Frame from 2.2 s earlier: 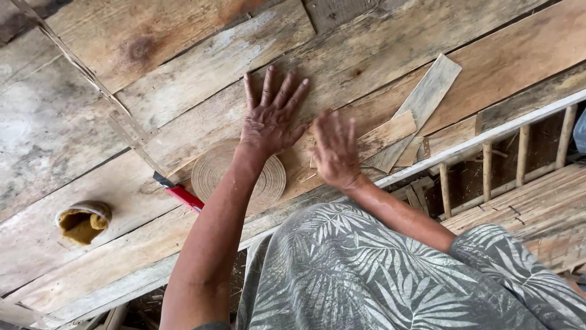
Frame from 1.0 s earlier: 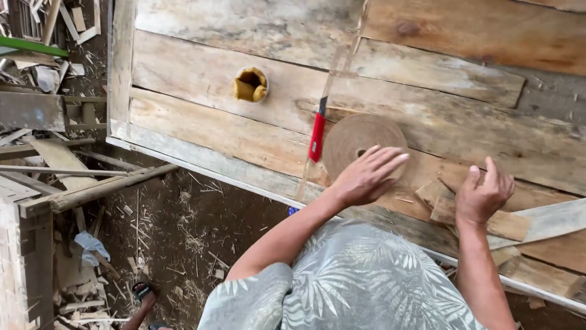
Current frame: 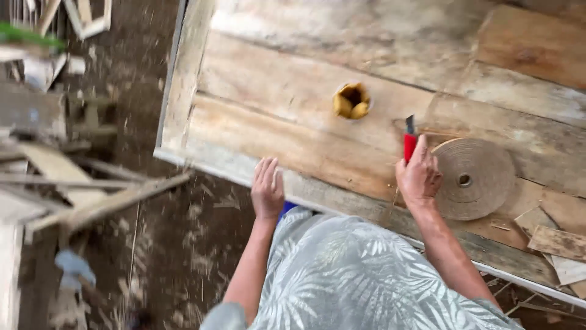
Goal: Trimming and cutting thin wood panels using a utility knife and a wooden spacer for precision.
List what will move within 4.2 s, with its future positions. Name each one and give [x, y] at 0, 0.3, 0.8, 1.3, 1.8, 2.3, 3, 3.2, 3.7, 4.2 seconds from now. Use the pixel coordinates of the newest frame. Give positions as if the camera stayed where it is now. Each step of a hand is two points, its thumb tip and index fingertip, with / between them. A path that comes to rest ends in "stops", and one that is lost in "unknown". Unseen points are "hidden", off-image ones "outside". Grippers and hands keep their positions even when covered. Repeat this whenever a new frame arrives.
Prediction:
red utility knife: [410, 143] [413, 144] [415, 125] [364, 3] [345, 1] outside outside outside outside outside
left hand: [279, 172]/[277, 160] [268, 132]/[261, 115] outside outside [309, 3]/outside outside outside outside outside outside
right hand: [404, 161]/[423, 135] [408, 161]/[419, 141] [391, 125]/[402, 120] outside outside outside outside outside outside outside

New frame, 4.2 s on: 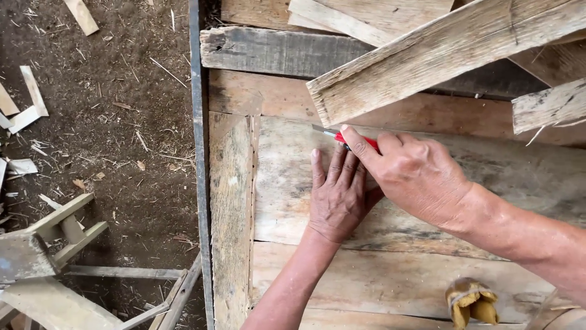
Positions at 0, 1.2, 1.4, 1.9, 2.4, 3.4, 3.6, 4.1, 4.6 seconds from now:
red utility knife: [344, 138] [414, 147] [427, 151] [451, 162] [365, 133] [295, 125] [295, 125] [317, 132] [337, 133]
right hand: [387, 151]/[349, 128] [473, 166]/[417, 141] [491, 174]/[430, 144] [470, 170]/[455, 156] [383, 139]/[379, 129] [327, 139]/[293, 118] [323, 138]/[289, 121] [341, 140]/[305, 121] [390, 149]/[337, 126]

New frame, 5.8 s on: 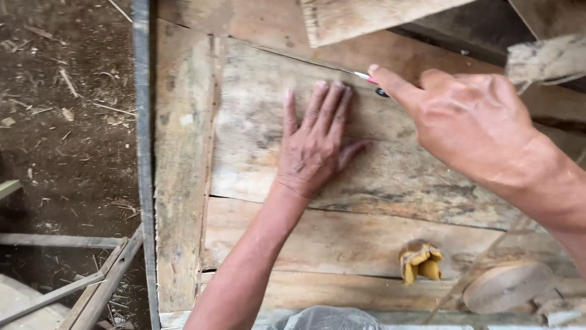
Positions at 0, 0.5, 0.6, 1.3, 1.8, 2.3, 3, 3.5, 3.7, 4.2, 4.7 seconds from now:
red utility knife: [375, 82] [403, 93] [418, 94] [361, 75] [336, 100] outside [413, 123] [416, 129] [422, 88] [376, 84] [386, 93]
pale wood sliver: hidden [317, 61] [317, 61] [308, 64] [301, 66] outside hidden hidden hidden hidden hidden
left hand: [371, 140]/[348, 89] [370, 138]/[345, 88] [372, 138]/[347, 88] [373, 140]/[353, 89] [375, 139]/[355, 93] [376, 140]/[354, 89] [370, 141]/[371, 96] [370, 138]/[366, 95] stops
right hand: [441, 109]/[374, 72] [478, 118]/[402, 82] [489, 114]/[418, 83] [370, 86]/[367, 64] [358, 108]/[369, 104] outside [414, 135]/[425, 104] [411, 141]/[428, 99] [426, 113]/[432, 71] [406, 107]/[378, 71] [434, 106]/[386, 84]

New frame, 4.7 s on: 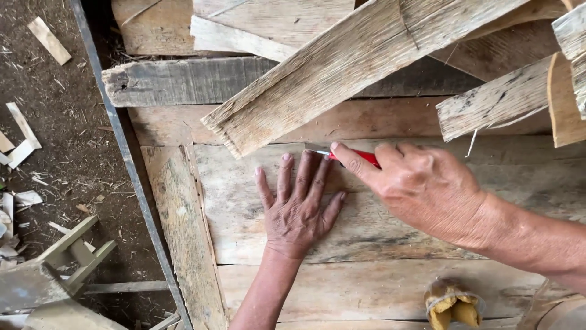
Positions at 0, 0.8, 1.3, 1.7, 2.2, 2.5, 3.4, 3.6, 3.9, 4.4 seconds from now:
red utility knife: [341, 156] [377, 157] [391, 158] [414, 156] [493, 184] [371, 136] outside outside outside [517, 196]
thin curved wood sliver: hidden hidden [325, 140] [325, 140] [325, 140] [345, 123] outside outside outside hidden
left hand: [345, 192]/[327, 157] [345, 191]/[328, 158] [345, 194]/[328, 157] [345, 194]/[329, 159] [347, 193]/[330, 158] [345, 193]/[331, 156] [359, 208]/[331, 155] [355, 205]/[329, 152] [379, 193]/[349, 152] [401, 199]/[368, 156]
right hand: [394, 158]/[338, 148] [423, 159]/[374, 150] [438, 162]/[392, 149] [459, 162]/[418, 147] [502, 191]/[492, 166] [387, 138]/[380, 122] outside outside outside [537, 209]/[507, 179]

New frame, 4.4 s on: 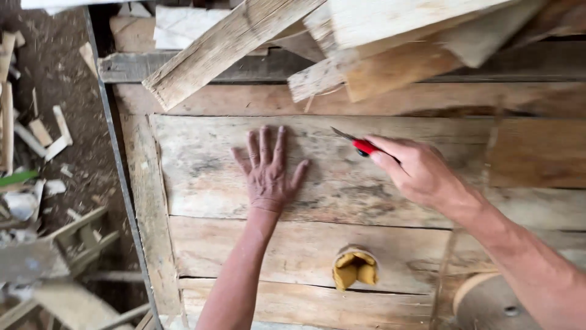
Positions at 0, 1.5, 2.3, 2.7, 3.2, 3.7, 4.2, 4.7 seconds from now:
red utility knife: [363, 146] [261, 115] [296, 113] [299, 117] [311, 115] [319, 117] [325, 112] [328, 105]
left hand: [309, 163]/[282, 126] [312, 158]/[286, 123] [311, 153]/[286, 122] [309, 156]/[284, 123] [303, 156]/[281, 122] [298, 158]/[283, 118] stops
right hand: [373, 153]/[359, 134] [273, 120]/[259, 107] [310, 120]/[291, 104] [327, 121]/[294, 112] [333, 119]/[307, 110] [337, 126]/[317, 107] [351, 109]/[321, 103] [354, 97]/[325, 96]

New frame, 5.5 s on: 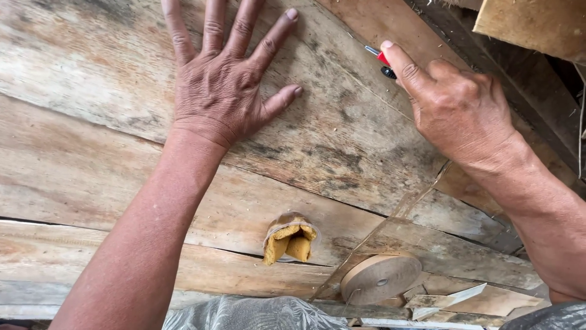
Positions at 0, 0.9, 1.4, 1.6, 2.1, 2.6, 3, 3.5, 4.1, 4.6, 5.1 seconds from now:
red utility knife: [385, 60] [436, 100] [362, 54] [354, 47] [361, 22] [331, 19] outside [348, 35] [468, 205] [447, 105] [423, 101]
short wood sliver: hidden hidden hidden hidden hidden hidden hidden hidden [454, 208] [485, 193] [485, 193]
left hand: [306, 87]/[294, 11] [306, 92]/[293, 9] [314, 90]/[301, 5] [314, 87]/[303, 9] [312, 89]/[304, 11] [310, 91]/[303, 9] [312, 90]/[302, 8] [310, 90]/[303, 11] [307, 94]/[301, 15] [306, 88]/[312, 26] [363, 117]/[383, 70]
right hand: [408, 75]/[389, 48] [451, 122]/[443, 88] [368, 55]/[378, 31] [362, 56]/[374, 31] [353, 49]/[371, 50] [334, 28]/[346, 14] [337, 17]/[354, 18] [357, 36]/[359, 45] [463, 217]/[463, 217] [440, 127]/[450, 94] [428, 125]/[430, 85]

